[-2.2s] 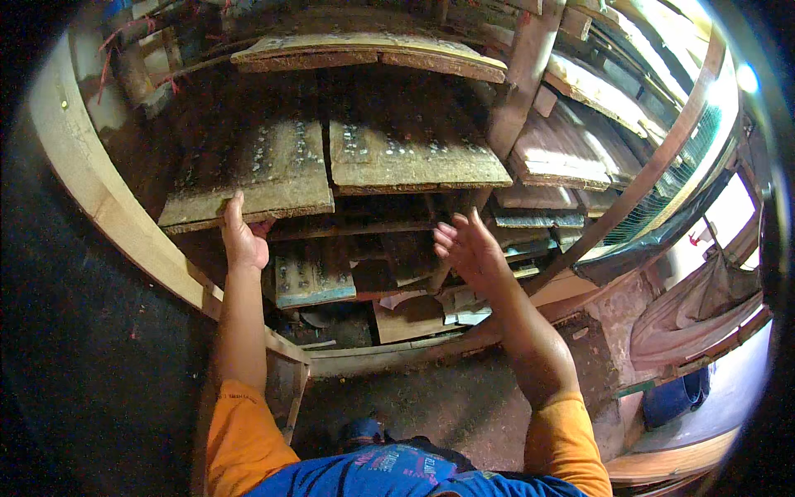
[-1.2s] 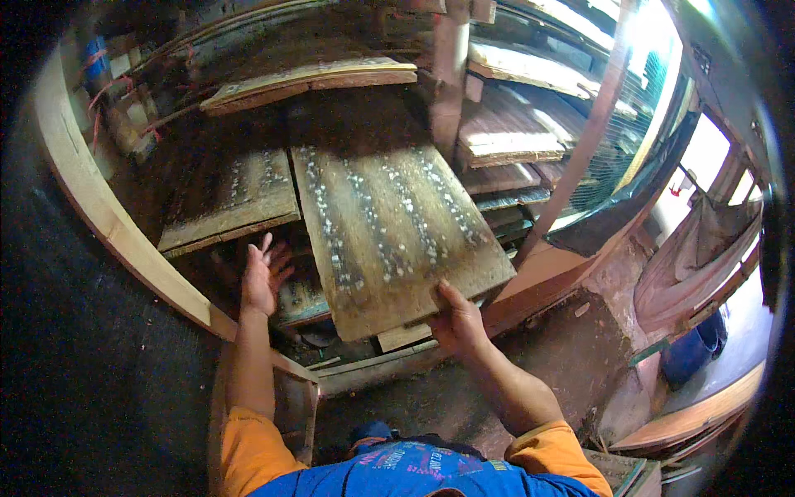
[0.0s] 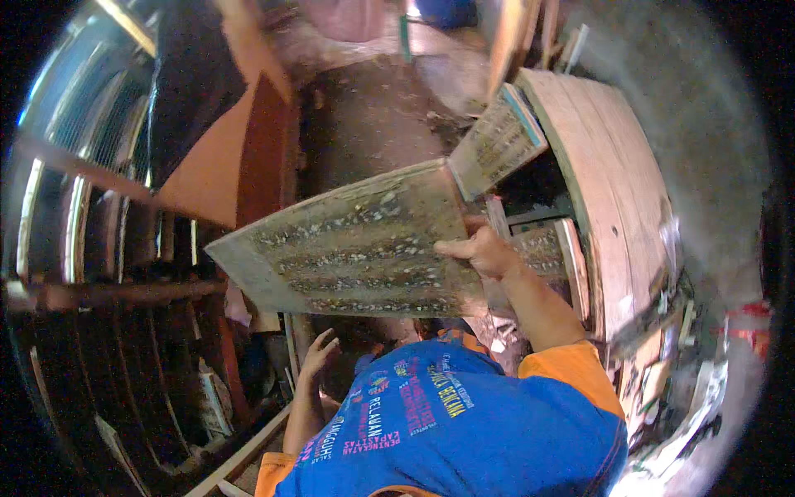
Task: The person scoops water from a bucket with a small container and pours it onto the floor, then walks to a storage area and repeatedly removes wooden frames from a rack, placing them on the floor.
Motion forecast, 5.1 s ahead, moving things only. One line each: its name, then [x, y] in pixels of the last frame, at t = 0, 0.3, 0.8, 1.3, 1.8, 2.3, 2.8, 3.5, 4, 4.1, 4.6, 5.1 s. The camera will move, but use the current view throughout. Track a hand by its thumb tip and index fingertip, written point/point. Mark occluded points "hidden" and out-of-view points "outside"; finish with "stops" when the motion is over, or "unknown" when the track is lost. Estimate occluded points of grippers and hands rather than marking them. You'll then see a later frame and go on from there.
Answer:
wide speckled wooden board: [354, 248] [423, 255] [497, 265] [512, 273] [408, 355] stops
wide speckled wooden board: [118, 450] [118, 450] [118, 450] [118, 450] [118, 450] [118, 450] hidden [139, 413] [150, 406] [145, 410] [164, 386] [218, 365]
left hand: [337, 342]/[333, 333] [324, 354]/[321, 349] [331, 372]/[328, 368] [326, 369]/[322, 366] [271, 382]/[272, 378] [150, 485]/[159, 472] [132, 473]/[132, 472] [178, 400]/[178, 388] [182, 452]/[176, 434] [162, 467]/[154, 449] [167, 447]/[171, 435] [198, 430]/[204, 427]
right hand: [445, 251]/[438, 234] [439, 270]/[448, 262] [520, 259]/[526, 252] [559, 244]/[565, 237] [472, 240]/[477, 222] [311, 271]/[306, 254] [304, 294]/[297, 280] [171, 375]/[181, 373] [174, 344]/[176, 347] [175, 343]/[180, 345] [150, 366]/[151, 352] [196, 391]/[204, 380]

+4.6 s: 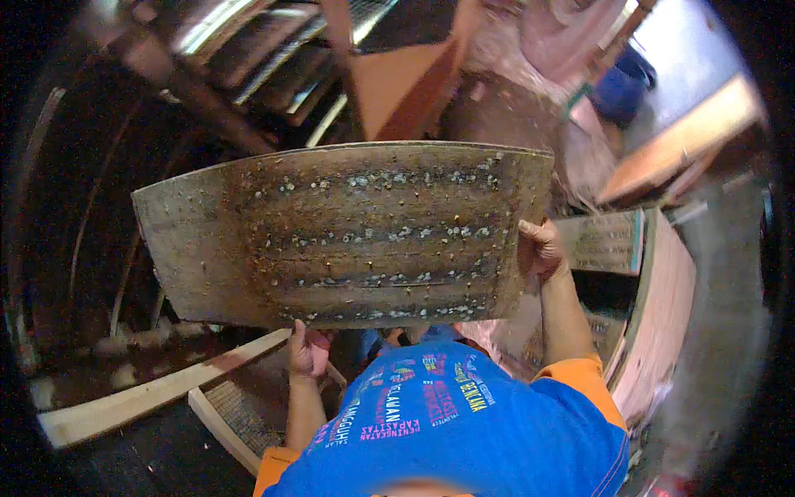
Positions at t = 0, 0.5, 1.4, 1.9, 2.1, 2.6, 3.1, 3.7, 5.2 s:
wide speckled wooden board: [348, 236] [478, 253] [538, 320] [538, 319] [535, 314] hidden hidden hidden [317, 323]
wide dark-stained wooden board: [137, 88] [137, 88] [137, 88] [137, 88] [137, 88] [137, 88] hidden hidden [136, 200]
left hand: [297, 320]/[312, 305] [315, 309]/[313, 307] [342, 324]/[336, 320] [334, 336]/[332, 336] [317, 332]/[316, 332] [192, 288]/[202, 285] unknown
right hand: [522, 222]/[517, 209] [491, 273]/[501, 266] [575, 323]/[583, 319] [589, 322]/[604, 323] [581, 321]/[597, 321] [504, 261]/[513, 260] [412, 213]/[423, 194] [365, 229]/[372, 211] [286, 185]/[285, 185]

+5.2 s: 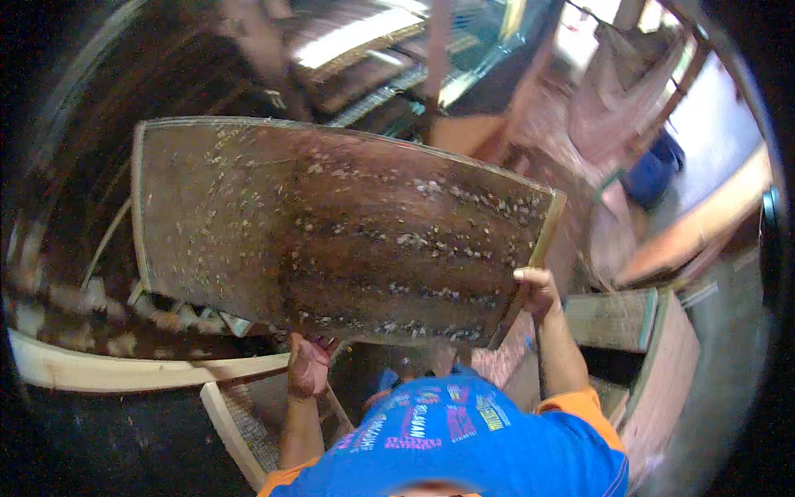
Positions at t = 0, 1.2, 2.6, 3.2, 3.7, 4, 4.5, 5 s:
wide dark-stained wooden board: [342, 234] [551, 346] hidden [314, 271] stops
blue-edged wooden board: [272, 300] [272, 300] [272, 300] [216, 272] [212, 264] [236, 269] [245, 263] [245, 265]
left hand: [301, 344]/[308, 316] [328, 320]/[328, 322] [233, 296]/[249, 304] [212, 281]/[222, 286] [213, 277]/[217, 277] [244, 289]/[250, 289] [279, 295]/[281, 293] [236, 315]/[246, 315]
right hand: [520, 278]/[512, 276] [561, 375]/[574, 373] [500, 279]/[513, 269] [458, 271]/[458, 254] [447, 290]/[452, 281] [393, 276]/[397, 267] [266, 265]/[268, 277] [270, 274]/[274, 276]

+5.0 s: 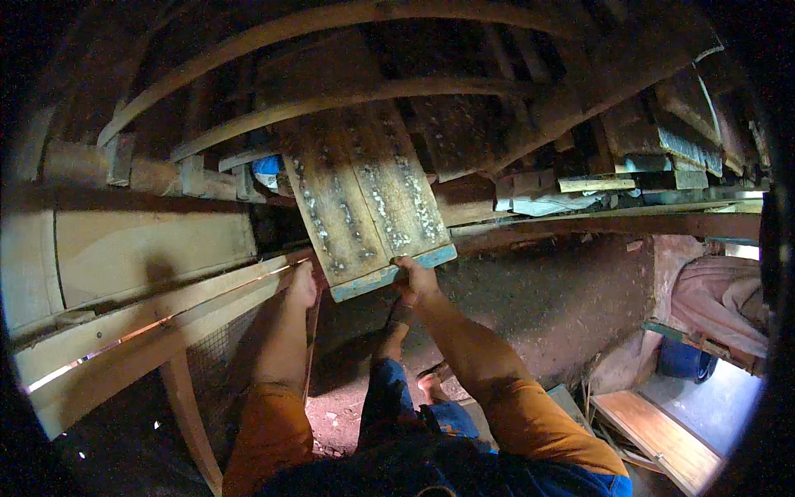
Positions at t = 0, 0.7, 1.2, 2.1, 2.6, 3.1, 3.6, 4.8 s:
blue-edged wooden board: [360, 193] [344, 216] [408, 265] [524, 393] [519, 392] [535, 390] stops
narrow speckled wooden plank: [453, 139] hidden hidden hidden hidden hidden hidden [354, 47]
left hand: [308, 254]/[320, 255] [315, 273]/[338, 262] [371, 318]/[369, 317] [264, 233]/[267, 228] [218, 246]/[218, 239] [251, 249]/[249, 237] [291, 186]/[293, 192] [325, 56]/[331, 66]
right hand: [398, 258]/[398, 256] [442, 291]/[445, 288] [484, 354]/[508, 339] [541, 419]/[547, 426] [546, 419]/[549, 422] [520, 428]/[522, 432] [485, 412]/[489, 411] [461, 384]/[465, 374]

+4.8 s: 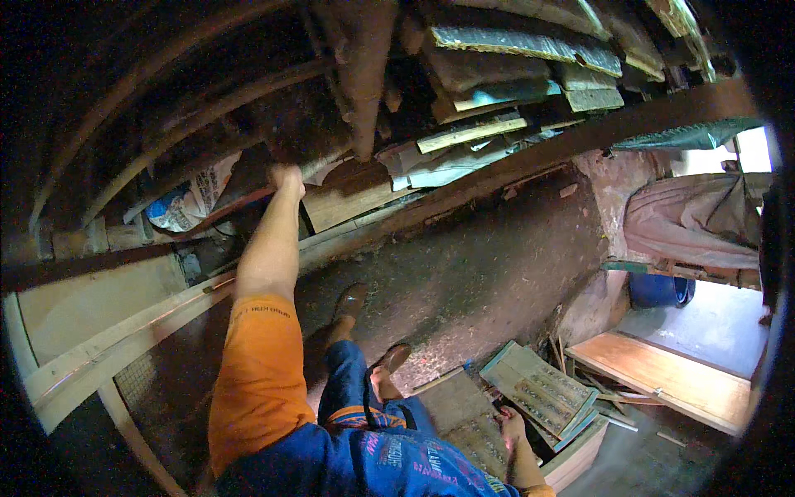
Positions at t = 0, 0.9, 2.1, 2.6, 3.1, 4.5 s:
narrow speckled wooden plank: [302, 130] [442, 335] [497, 394] [511, 375] [530, 361] [559, 329]
left hand: [277, 156]/[283, 162] [395, 359]/[396, 363] [354, 361]/[341, 368] [399, 285]/[394, 290] [458, 164]/[444, 160] [500, 376]/[492, 374]
right hand: [501, 417]/[500, 408] [445, 404]/[435, 379] [496, 397]/[496, 401] [514, 387]/[513, 386] [531, 373]/[529, 375] [579, 339]/[575, 332]

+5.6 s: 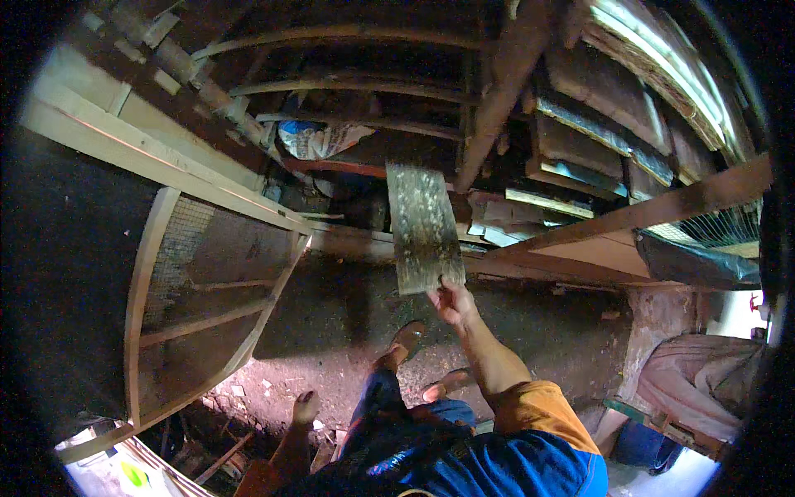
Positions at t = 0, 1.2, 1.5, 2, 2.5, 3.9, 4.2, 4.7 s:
narrow speckled wooden plank: [422, 227] [427, 190] [427, 206] stops
wood and mesh door with black plastic: [671, 242] [671, 242] [671, 242] [707, 277] hidden [706, 434] [703, 425] [701, 413]
left hand: [315, 393]/[318, 395] [327, 449]/[331, 449] [329, 441]/[332, 441] [333, 403]/[336, 400] [342, 394]/[340, 393] [434, 395]/[421, 395] [512, 372]/[501, 378] [557, 329]/[553, 335]
right hand: [447, 279]/[443, 276] [433, 216]/[434, 212] [444, 243]/[460, 233] [562, 263]/[569, 250] [551, 368]/[561, 357] [654, 481]/[666, 490] [661, 479]/[667, 489] [666, 475]/[666, 486]

